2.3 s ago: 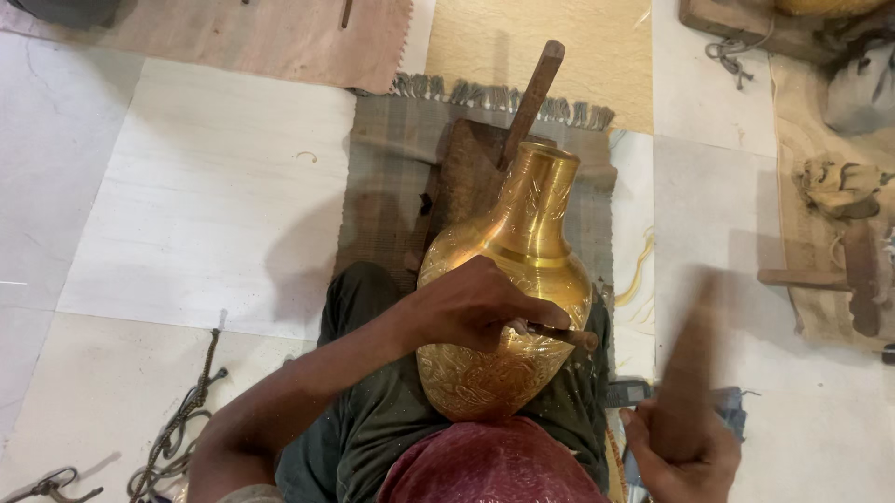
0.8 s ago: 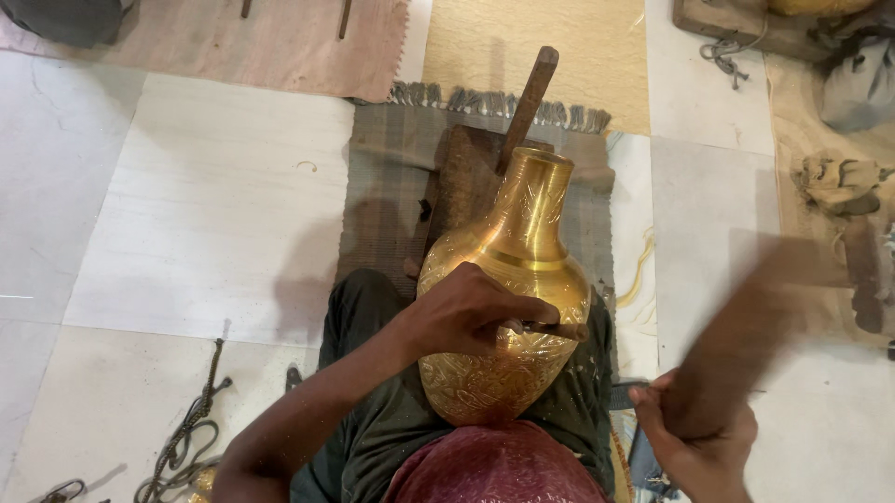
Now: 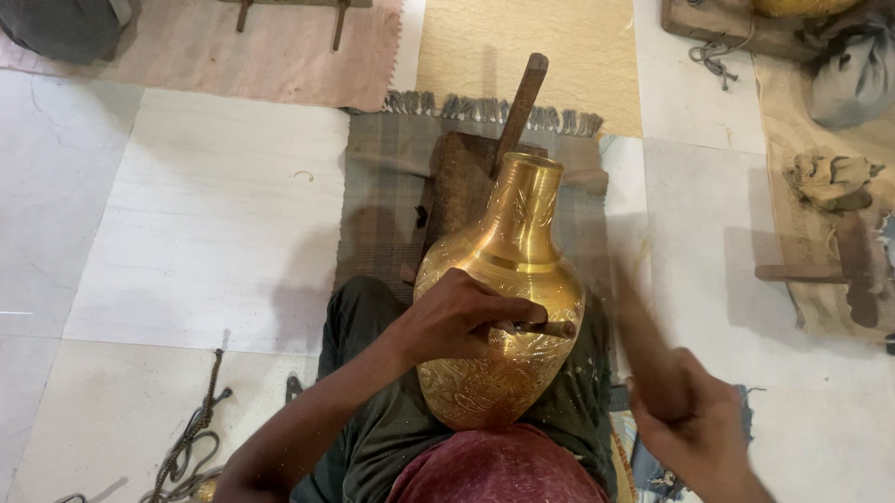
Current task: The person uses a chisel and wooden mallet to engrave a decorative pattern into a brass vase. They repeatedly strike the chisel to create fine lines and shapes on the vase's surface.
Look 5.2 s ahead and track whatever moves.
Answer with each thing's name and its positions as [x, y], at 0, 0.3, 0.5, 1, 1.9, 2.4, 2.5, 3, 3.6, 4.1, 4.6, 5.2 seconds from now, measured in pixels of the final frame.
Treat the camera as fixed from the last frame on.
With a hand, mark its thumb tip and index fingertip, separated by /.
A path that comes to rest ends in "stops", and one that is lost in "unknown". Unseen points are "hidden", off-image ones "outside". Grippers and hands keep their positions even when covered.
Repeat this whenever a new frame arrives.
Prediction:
wooden mallet stick: [643, 342] [588, 313] [577, 317] [571, 317] [629, 263] [594, 294] [585, 298] [593, 306] [553, 308] [526, 301] [524, 290] [504, 279]
small metal chisel: [537, 327] [513, 324] [507, 324] [499, 324] [460, 278] [509, 322] [515, 323] [521, 324] [499, 328] [493, 327] [490, 322] [489, 318]
left hand: [505, 341]/[541, 310] [483, 322]/[530, 310] [484, 321]/[533, 303] [479, 326]/[523, 310] [475, 301]/[472, 274] [492, 323]/[511, 307] [484, 326]/[512, 306] [474, 330]/[518, 305] [476, 319]/[512, 310] [476, 315]/[506, 300] [470, 322]/[495, 297] [471, 310]/[493, 301]
right hand: [639, 396]/[657, 377] [629, 390]/[644, 367] [638, 402]/[646, 366] [627, 391]/[637, 362] [592, 366]/[605, 345] [617, 396]/[634, 369] [625, 397]/[634, 352] [655, 406]/[665, 360] [666, 397]/[654, 357] [658, 388]/[638, 350] [674, 374]/[657, 340] [642, 360]/[625, 321]

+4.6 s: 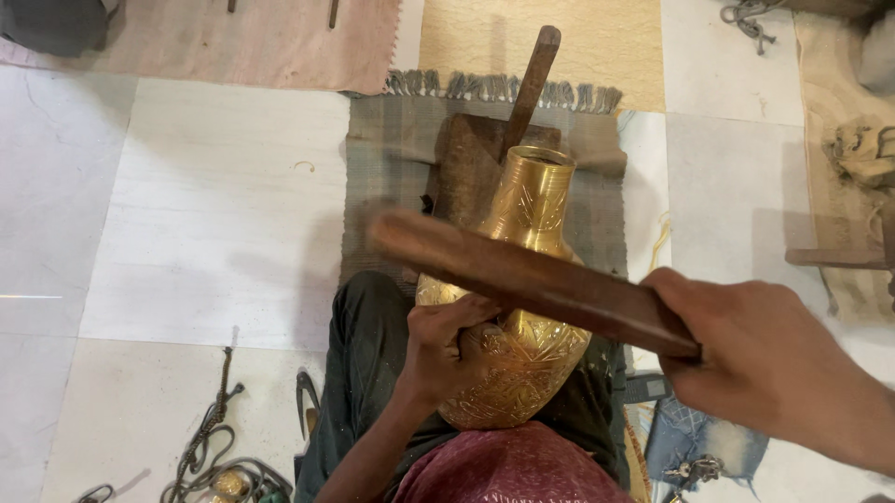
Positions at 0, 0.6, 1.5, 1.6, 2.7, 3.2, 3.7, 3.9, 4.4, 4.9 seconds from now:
wooden mallet stick: [534, 282] [514, 274] [494, 231] [496, 265] [485, 258] [501, 277] [467, 248] [448, 234] [477, 281] [464, 271]
small metal chisel: [499, 319] [498, 314] [497, 299] [495, 308] [488, 305] [488, 314] [483, 302] [480, 301] [483, 317] [482, 313]
left hand: [479, 318]/[503, 292] [479, 306]/[501, 298] [481, 308]/[493, 290] [474, 312]/[490, 288] [476, 310]/[482, 295] [472, 318]/[488, 295] [463, 319]/[477, 289] [474, 312]/[480, 299] [465, 320]/[483, 301] [465, 326]/[478, 291]
right hand: [694, 373]/[676, 336] [659, 361]/[641, 318] [632, 326]/[618, 295] [675, 328]/[649, 296] [658, 325]/[633, 298] [662, 317]/[633, 291] [641, 314]/[613, 286] [607, 304]/[591, 281] [644, 308]/[611, 294] [641, 305]/[613, 271]

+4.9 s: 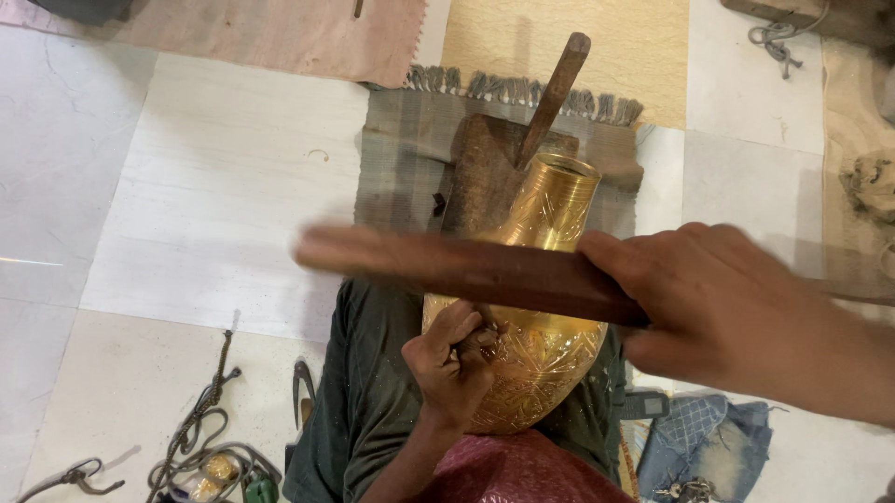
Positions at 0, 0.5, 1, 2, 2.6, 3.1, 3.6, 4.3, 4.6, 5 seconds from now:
wooden mallet stick: [473, 274] [465, 277] [491, 295] [493, 271] [429, 283] [431, 296] [482, 312] [463, 316] [437, 337] [418, 304]
small metal chisel: [487, 317] [487, 322] [485, 330] [478, 319] [483, 338] [490, 346] hidden hidden hidden [489, 347]
left hand: [468, 329]/[484, 295] [476, 323]/[487, 312] [474, 334]/[475, 301] [494, 325]/[488, 306] [486, 355]/[484, 344] [487, 371]/[486, 345] [487, 355]/[487, 330] [487, 362]/[482, 332] [484, 365]/[492, 354] [486, 362]/[484, 342]
right hand: [649, 323]/[623, 286] [643, 325]/[617, 294] [654, 327]/[620, 298] [604, 324]/[589, 282] [642, 316]/[618, 278] [631, 315]/[611, 289] [642, 310]/[632, 285] [610, 301]/[598, 278] [598, 321]/[586, 281] [599, 309]/[592, 280]

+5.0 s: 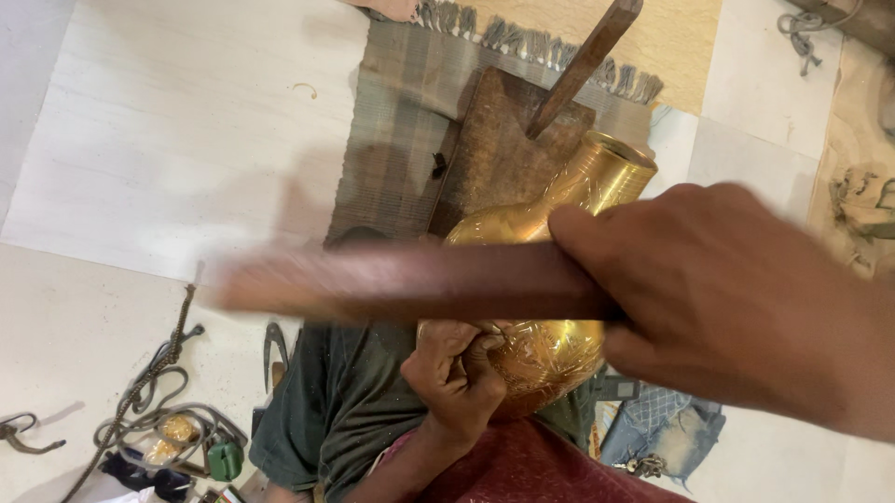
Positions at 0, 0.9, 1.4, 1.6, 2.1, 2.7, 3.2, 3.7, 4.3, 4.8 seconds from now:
wooden mallet stick: [420, 282] [368, 264] [386, 269] [445, 315] [360, 280] [423, 308] [435, 309] [430, 314] [783, 203] [672, 320]
small metal chisel: [484, 328] [475, 322] [469, 325] [471, 325] [473, 324] hidden hidden hidden [381, 273] [481, 248]
left hand: [478, 342]/[480, 324] [479, 342]/[482, 318] [471, 341]/[476, 316] [470, 341]/[480, 315] [483, 339]/[480, 320] [477, 356]/[475, 318] [485, 341]/[483, 321] [479, 336]/[476, 325] [411, 293]/[390, 264] [481, 277]/[488, 233]
right hand: [618, 310]/[612, 277] [599, 313]/[586, 258] [619, 304]/[600, 256] [619, 302]/[602, 266] [570, 300]/[547, 256] [609, 304]/[592, 272] [575, 310]/[554, 259] [589, 301]/[561, 258] [660, 304]/[685, 291] [594, 376]/[608, 361]

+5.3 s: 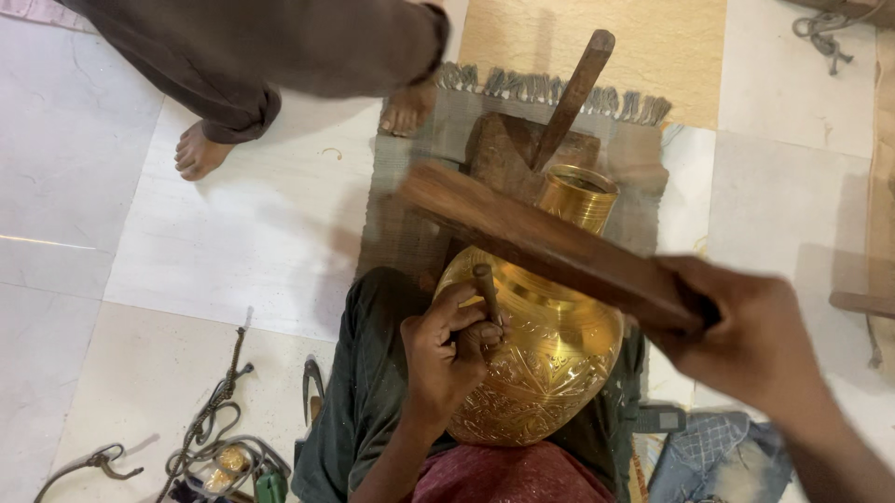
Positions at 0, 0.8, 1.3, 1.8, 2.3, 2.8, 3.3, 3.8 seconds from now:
wooden mallet stick: [554, 251] [463, 243] [510, 238] [630, 193] [556, 262] [531, 252] [538, 242] [630, 239]
small metal chisel: [488, 295] [492, 303] [500, 300] [519, 303] [511, 301] [516, 296] [505, 287] [514, 270]
left hand: [483, 313]/[489, 278] [474, 329]/[486, 284] [486, 319]/[507, 301] [487, 325]/[515, 296] [496, 339]/[507, 284] [510, 333]/[505, 283] [503, 317]/[513, 289] [495, 307]/[519, 258]
right hand: [651, 323]/[648, 283] [628, 291]/[605, 264] [623, 324]/[607, 294] [671, 328]/[675, 301] [696, 333]/[677, 307] [667, 305]/[649, 266] [660, 304]/[637, 265] [633, 375]/[643, 346]

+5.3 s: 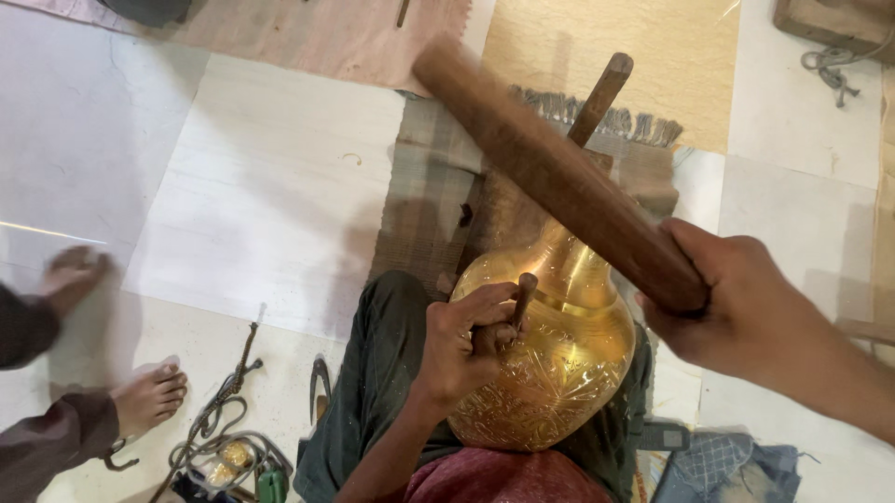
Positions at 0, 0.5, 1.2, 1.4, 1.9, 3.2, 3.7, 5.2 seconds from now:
wooden mallet stick: [559, 179] [533, 273] [547, 277] [535, 239] [530, 277] [496, 178] [483, 287] [508, 232]
small metal chisel: [520, 303] [518, 313] [521, 317] [519, 306] [512, 319] [494, 315] [505, 328] [511, 301]
left hand: [505, 332]/[523, 283] [492, 333]/[520, 290] [495, 322]/[521, 316] [493, 348]/[515, 296] [493, 321]/[518, 299] [491, 323]/[499, 320] [495, 325]/[504, 323] [499, 319]/[513, 293]
right hand: [635, 315]/[644, 281] [676, 339]/[661, 314] [697, 343]/[664, 305] [657, 331]/[644, 292] [687, 331]/[657, 301] [599, 313]/[613, 285] [634, 317]/[616, 294] [641, 308]/[618, 282]

